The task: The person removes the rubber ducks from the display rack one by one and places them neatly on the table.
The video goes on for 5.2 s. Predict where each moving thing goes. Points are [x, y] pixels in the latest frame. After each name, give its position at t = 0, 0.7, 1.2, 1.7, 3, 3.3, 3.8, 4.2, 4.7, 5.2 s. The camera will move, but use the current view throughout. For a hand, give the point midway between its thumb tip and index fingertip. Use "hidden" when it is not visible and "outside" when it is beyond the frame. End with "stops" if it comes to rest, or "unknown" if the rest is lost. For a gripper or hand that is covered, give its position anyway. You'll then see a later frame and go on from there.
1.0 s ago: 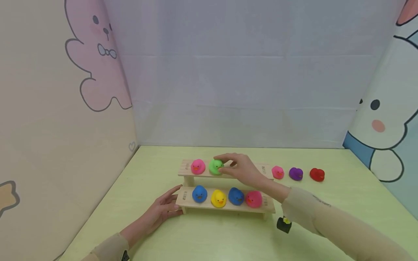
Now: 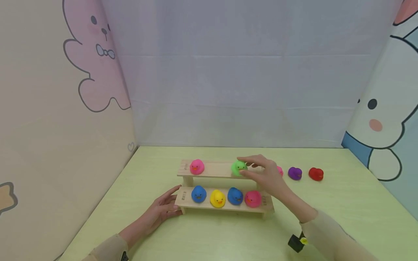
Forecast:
green rubber duck: [239, 168] [266, 172] [282, 173] [286, 176] [281, 192] stops
right hand: [238, 166] [267, 173] [284, 174] [288, 178] [282, 192] [282, 192] [282, 192] [282, 192] [282, 192] [282, 188]

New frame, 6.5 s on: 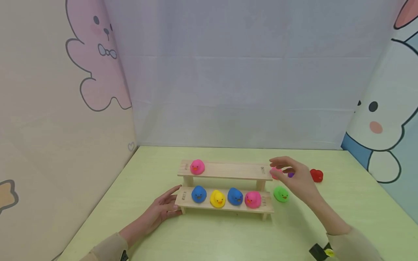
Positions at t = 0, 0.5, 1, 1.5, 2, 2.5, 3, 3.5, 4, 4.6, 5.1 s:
pink rubber duck: [197, 167] [197, 167] [197, 167] [197, 167] [197, 167] [197, 166] [197, 166] [197, 166] [197, 166] [207, 160] [232, 159]
right hand: [270, 166] [240, 160] [216, 158] [197, 156] [192, 165] [192, 165] [192, 165] [192, 165] [192, 165] [204, 158] [231, 159]

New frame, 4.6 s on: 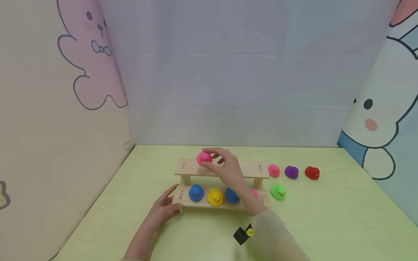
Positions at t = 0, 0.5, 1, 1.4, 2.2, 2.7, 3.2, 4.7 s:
pink rubber duck: [204, 159] [229, 158] [263, 160] [283, 164] [300, 178] [299, 187] [299, 191] [300, 191]
right hand: [202, 157] [228, 157] [263, 161] [285, 166] [301, 181] [301, 187] [299, 191] [299, 191]

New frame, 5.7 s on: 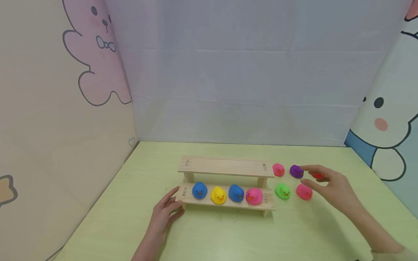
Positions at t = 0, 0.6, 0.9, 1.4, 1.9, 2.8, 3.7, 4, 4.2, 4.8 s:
pink rubber duck: [254, 196] [254, 196] [254, 196] [254, 197] [253, 196] [253, 197] [267, 192] [276, 188] [283, 187] [306, 180]
right hand: [299, 174] [271, 184] [259, 190] [249, 196] [248, 198] [252, 199] [268, 192] [277, 190] [284, 188] [309, 184]

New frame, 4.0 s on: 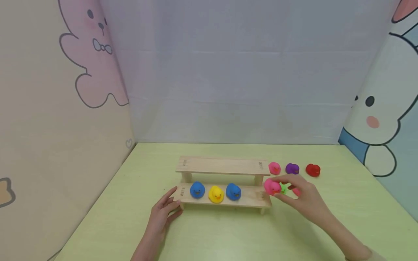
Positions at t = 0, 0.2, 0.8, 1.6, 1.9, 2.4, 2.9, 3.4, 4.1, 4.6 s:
pink rubber duck: [272, 186] [279, 185] [302, 178] [318, 179] [321, 182] [320, 188] stops
right hand: [273, 188] [280, 186] [304, 181] [320, 181] [322, 183] [321, 189] stops

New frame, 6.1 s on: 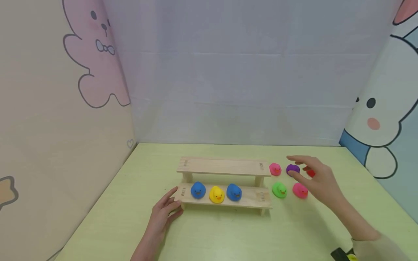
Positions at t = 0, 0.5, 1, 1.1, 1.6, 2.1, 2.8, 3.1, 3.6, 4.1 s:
right hand: [289, 165] [266, 169] [249, 179] [245, 181] [238, 190] [234, 191] stops

